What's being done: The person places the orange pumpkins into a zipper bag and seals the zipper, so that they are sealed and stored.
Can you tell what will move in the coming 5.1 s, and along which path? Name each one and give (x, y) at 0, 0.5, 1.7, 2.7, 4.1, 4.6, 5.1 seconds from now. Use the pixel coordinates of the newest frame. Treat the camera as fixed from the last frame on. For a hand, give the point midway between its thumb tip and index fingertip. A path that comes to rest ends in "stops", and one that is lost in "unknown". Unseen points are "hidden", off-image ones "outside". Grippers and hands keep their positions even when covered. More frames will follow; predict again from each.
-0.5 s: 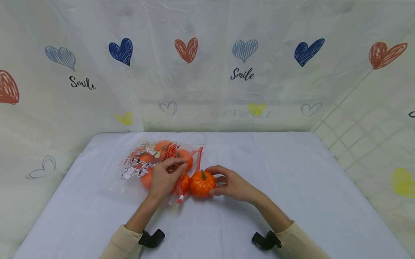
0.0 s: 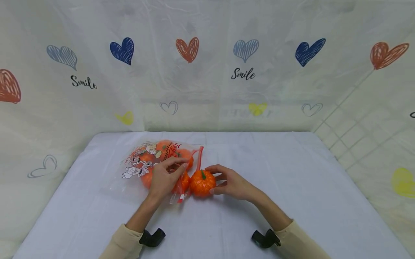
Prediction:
small orange pumpkin: (202, 183) (196, 185) (190, 185) (189, 182) (183, 182) (180, 180) (181, 179)
left hand: (193, 163) (193, 164) (194, 164) (194, 161) (192, 160) (189, 158) (186, 153)
right hand: (212, 182) (207, 183) (200, 183) (197, 183) (193, 187) stops

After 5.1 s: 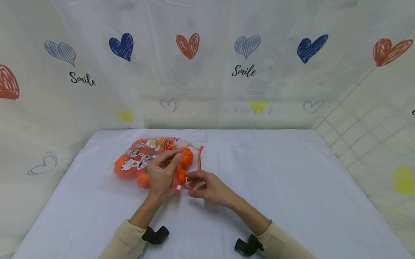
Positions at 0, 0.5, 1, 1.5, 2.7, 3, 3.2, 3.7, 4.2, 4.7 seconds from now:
clear printed zipper bag of pumpkins: (154, 162) (156, 160) (158, 159) (159, 157) stops
left hand: (185, 151) (184, 145) (184, 149) (181, 160) (180, 160) (178, 159) (179, 159) (179, 161) (177, 160) (173, 160)
right hand: (191, 186) (191, 182) (190, 177) (190, 172) (193, 159) (193, 160) (193, 159) (186, 161) (191, 165) (199, 162)

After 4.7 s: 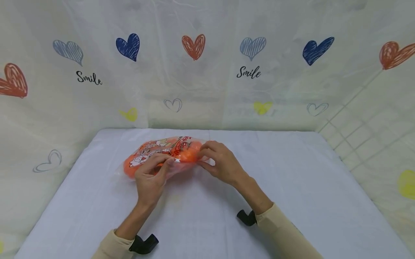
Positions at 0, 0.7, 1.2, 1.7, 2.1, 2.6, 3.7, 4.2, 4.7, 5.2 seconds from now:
left hand: (178, 160) (175, 159) (177, 159) (176, 158) (177, 159) (179, 159) (185, 158) (186, 159) (184, 160) (189, 160)
right hand: (203, 162) (206, 156) (197, 160) (194, 159) (194, 158) (197, 154) (189, 160) (192, 161) (198, 161) (198, 161)

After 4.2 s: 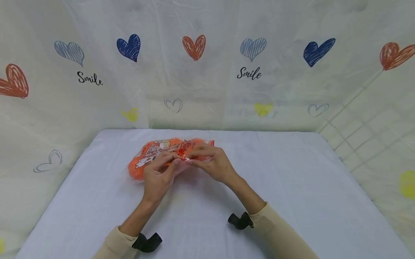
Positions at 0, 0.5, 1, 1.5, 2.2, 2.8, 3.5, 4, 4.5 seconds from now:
left hand: (186, 160) (185, 160) (189, 160) (188, 162) (186, 165) (185, 165) (185, 166) (186, 168) (188, 169)
right hand: (193, 162) (199, 161) (198, 162) (197, 163) (203, 162) (206, 159) (210, 156) (214, 153) (218, 150)

